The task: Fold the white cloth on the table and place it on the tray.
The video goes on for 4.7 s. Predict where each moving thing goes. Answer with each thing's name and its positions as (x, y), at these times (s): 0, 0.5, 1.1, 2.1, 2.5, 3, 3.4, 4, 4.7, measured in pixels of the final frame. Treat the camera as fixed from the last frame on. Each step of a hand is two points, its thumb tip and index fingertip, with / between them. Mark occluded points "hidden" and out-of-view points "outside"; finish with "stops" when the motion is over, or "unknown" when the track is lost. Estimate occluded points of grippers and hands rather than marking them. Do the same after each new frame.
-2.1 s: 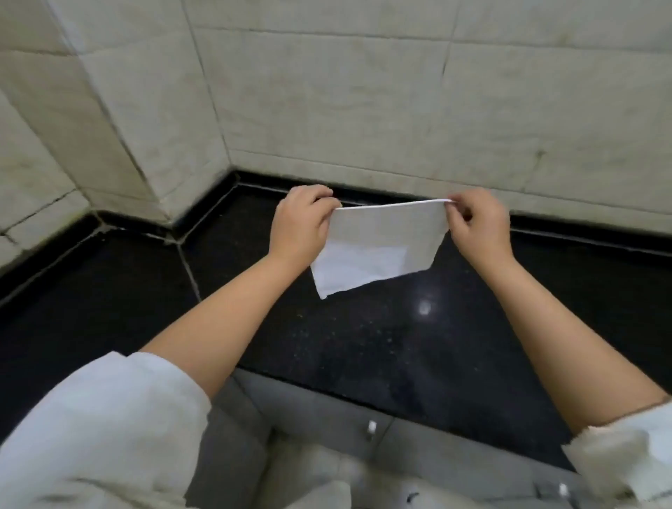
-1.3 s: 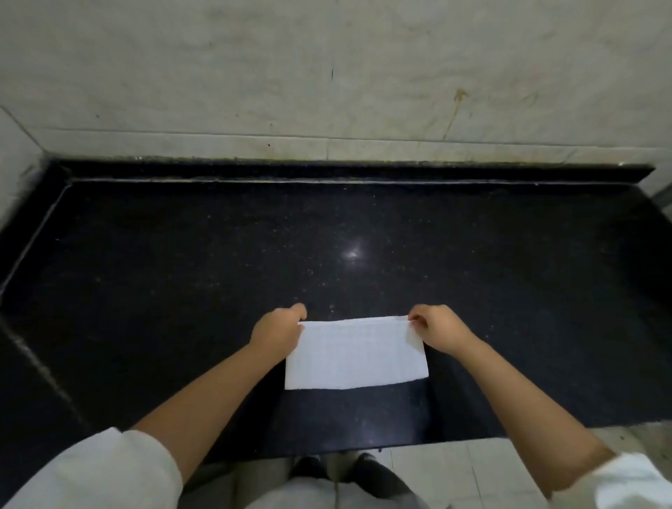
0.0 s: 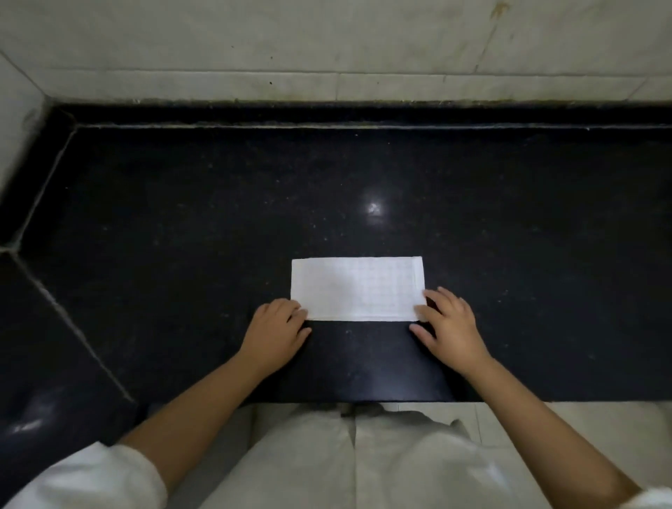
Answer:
white cloth: (357, 289) (363, 290) (329, 282) (310, 288) (314, 289) (387, 295) outside outside outside
left hand: (303, 342)/(295, 333) (320, 292)/(309, 255) (247, 302)/(239, 288) (272, 317)/(273, 308) (297, 316)/(302, 312) (367, 298)/(372, 288) outside outside outside
right hand: (416, 347)/(424, 332) (420, 301)/(426, 310) (303, 322)/(292, 311) (311, 327)/(307, 308) (335, 322)/(331, 322) (412, 305)/(401, 298) outside outside outside

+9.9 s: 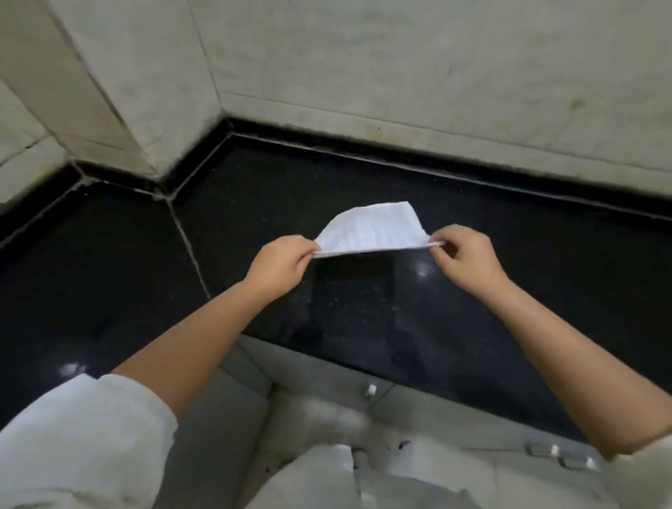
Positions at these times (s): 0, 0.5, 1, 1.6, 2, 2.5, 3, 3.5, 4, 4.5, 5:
white cloth: (374, 230) (373, 310) (373, 305) (375, 281) (381, 262) (382, 281) (361, 266) (351, 264) (348, 268) (350, 271) (485, 327)
left hand: (307, 252)/(314, 249) (324, 295)/(330, 296) (333, 258)/(335, 260) (310, 270)/(316, 259) (326, 269)/(320, 275) (346, 268)/(343, 246) (336, 258)/(330, 239) (294, 265)/(291, 265) (310, 284)/(315, 284) (339, 301)/(335, 292) (467, 303)/(470, 300)
right hand: (435, 248)/(429, 245) (427, 312)/(425, 320) (426, 280)/(421, 282) (430, 257)/(427, 262) (432, 288)/(430, 293) (424, 297)/(437, 302) (381, 254)/(380, 253) (335, 272)/(330, 276) (352, 289)/(348, 285) (369, 287)/(365, 300) (521, 335)/(512, 330)

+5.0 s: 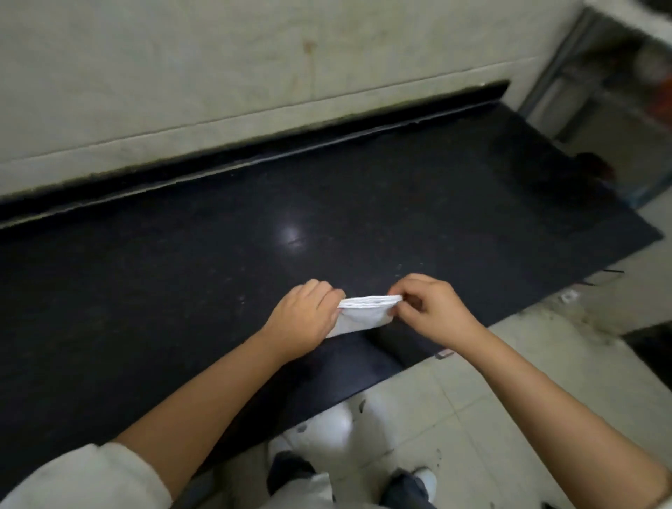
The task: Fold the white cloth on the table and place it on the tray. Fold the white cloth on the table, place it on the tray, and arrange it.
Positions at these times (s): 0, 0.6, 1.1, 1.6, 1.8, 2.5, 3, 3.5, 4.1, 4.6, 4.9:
white cloth: (363, 313) outside outside outside outside outside hidden hidden hidden hidden hidden
left hand: (335, 304)/(336, 298) outside outside outside outside outside outside unknown
right hand: (395, 306)/(385, 303) outside outside outside outside outside outside unknown

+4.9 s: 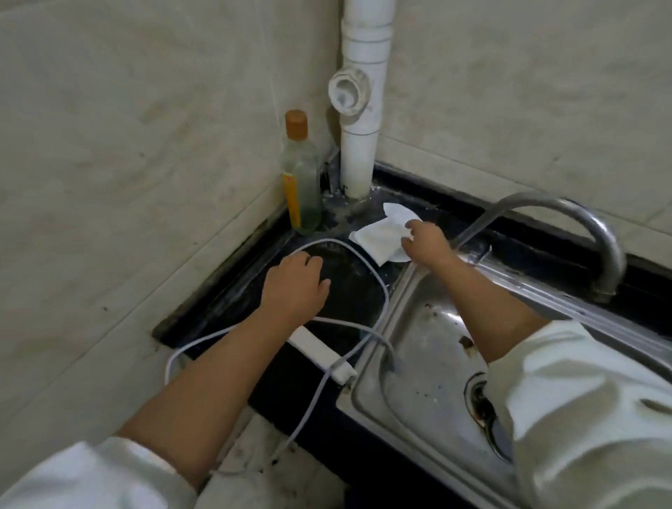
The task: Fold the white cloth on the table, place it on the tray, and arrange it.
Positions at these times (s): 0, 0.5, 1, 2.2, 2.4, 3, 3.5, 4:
white cloth: (385, 234) (381, 244) (438, 296) hidden hidden hidden hidden hidden
left hand: (329, 273)/(318, 253) (341, 266)/(332, 252) (437, 262)/(436, 217) unknown
right hand: (404, 239)/(408, 224) (390, 234)/(387, 235) (493, 265)/(483, 266) unknown

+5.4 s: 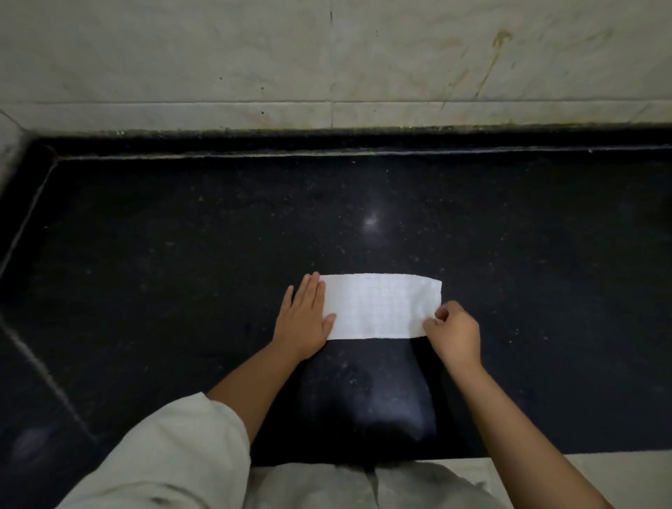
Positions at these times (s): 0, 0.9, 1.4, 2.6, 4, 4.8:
white cloth: (378, 306) (331, 312) (342, 321) outside outside outside
left hand: (331, 308)/(318, 273) (300, 348)/(302, 337) (311, 391)/(320, 368) outside outside outside
right hand: (435, 321)/(437, 322) (360, 360)/(344, 345) (381, 350)/(371, 343) outside outside outside

